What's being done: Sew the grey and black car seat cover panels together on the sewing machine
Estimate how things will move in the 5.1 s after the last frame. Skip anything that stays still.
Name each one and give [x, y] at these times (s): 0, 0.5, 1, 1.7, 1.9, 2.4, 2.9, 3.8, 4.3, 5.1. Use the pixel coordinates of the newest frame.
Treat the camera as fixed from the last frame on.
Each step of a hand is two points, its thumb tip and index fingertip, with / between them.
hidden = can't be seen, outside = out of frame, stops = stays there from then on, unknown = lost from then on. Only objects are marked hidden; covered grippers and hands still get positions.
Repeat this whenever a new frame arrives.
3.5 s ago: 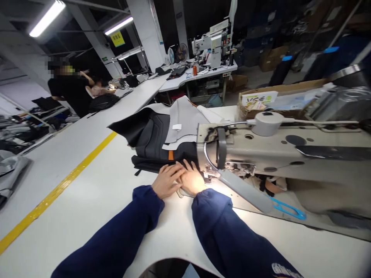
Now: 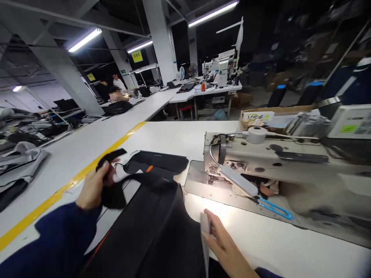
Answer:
grey and black car seat cover: [139, 220] [126, 206] [141, 196] [144, 192] [146, 195] [149, 196] [148, 200] [155, 196] [155, 198] [154, 199]
left hand: [115, 162]/[122, 163] [180, 179]/[182, 175] [192, 183]/[196, 175] [197, 183]/[200, 177] [201, 186]/[205, 180] [206, 189]/[207, 190] [202, 194]/[208, 189] [200, 190]/[202, 189] [206, 194]/[204, 193] [205, 191]/[206, 191]
right hand: [206, 234]/[205, 209] [184, 206]/[179, 208] [188, 200]/[184, 197] [190, 201]/[186, 197] [194, 205]/[189, 201] [203, 209]/[197, 206] [201, 212]/[197, 203] [205, 204]/[199, 205] [210, 207]/[207, 212] [213, 199]/[206, 194]

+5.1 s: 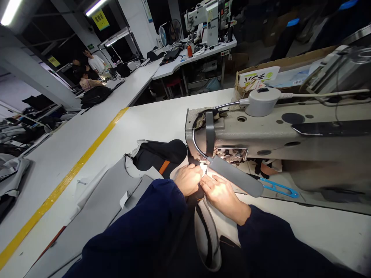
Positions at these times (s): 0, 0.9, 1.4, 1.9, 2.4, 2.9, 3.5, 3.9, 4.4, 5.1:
grey and black car seat cover: [139, 201] [144, 200] [141, 202] [145, 205] [145, 201] [140, 191] [131, 184] [123, 182] [123, 187] [112, 193]
left hand: [197, 179]/[199, 179] [199, 187]/[199, 184] [202, 181]/[202, 181] [188, 204]/[193, 194] [155, 187]/[165, 179] [157, 160]/[164, 151] [134, 181]/[140, 169] [195, 173]/[203, 174] [201, 173]/[203, 176] [191, 189]/[187, 189]
right hand: [207, 187]/[199, 182] [210, 206]/[201, 204] [208, 191]/[204, 190] [215, 187]/[203, 179] [208, 198]/[203, 191] unknown

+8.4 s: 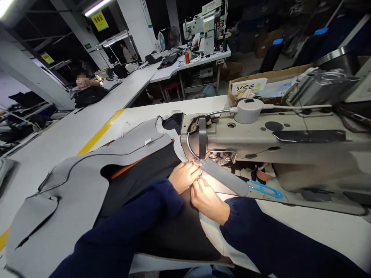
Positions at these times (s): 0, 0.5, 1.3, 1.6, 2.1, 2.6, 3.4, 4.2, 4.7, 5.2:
grey and black car seat cover: [116, 185] [117, 185] [115, 186] [113, 188] [111, 191] [109, 191] [113, 185] [115, 181] stops
left hand: [196, 176]/[199, 174] [200, 174]/[199, 175] [197, 170]/[198, 172] [196, 177]/[198, 174] [195, 181]/[200, 174] [188, 158]/[190, 159] [193, 182]/[193, 184] [194, 181]/[196, 181] [192, 180]/[194, 177] [193, 194]/[192, 193]
right hand: [196, 192]/[194, 187] [196, 195]/[191, 188] [196, 192]/[189, 187] [217, 178]/[213, 174] [217, 175]/[215, 169] [183, 264]/[173, 239] [181, 234]/[177, 230] [187, 223]/[186, 228] [191, 225]/[188, 218] [194, 246]/[179, 229]

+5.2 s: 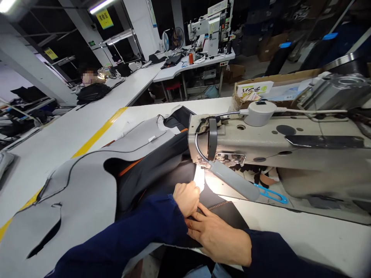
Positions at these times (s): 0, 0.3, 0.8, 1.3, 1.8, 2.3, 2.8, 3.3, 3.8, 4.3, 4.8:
grey and black car seat cover: [116, 178] [114, 180] [114, 177] [114, 180] [116, 173] [117, 172] [116, 170] [116, 171] [116, 170] [117, 172] [116, 173]
left hand: [196, 196]/[195, 195] [196, 194]/[195, 191] [193, 188]/[196, 185] [194, 186]/[196, 182] [197, 186]/[197, 187] [201, 182]/[200, 181] [200, 180]/[200, 178] [199, 179]/[200, 180] [199, 179]/[198, 181] [200, 177]/[199, 179] [200, 176]/[201, 178]
right hand: [197, 249]/[182, 232] [186, 240]/[185, 225] [179, 213]/[171, 205] [178, 204]/[171, 198] [206, 206]/[197, 197] [194, 206]/[187, 196] [186, 205]/[179, 195] [192, 205]/[189, 192] [189, 206]/[190, 189] [184, 203]/[185, 188] [181, 200]/[181, 183]

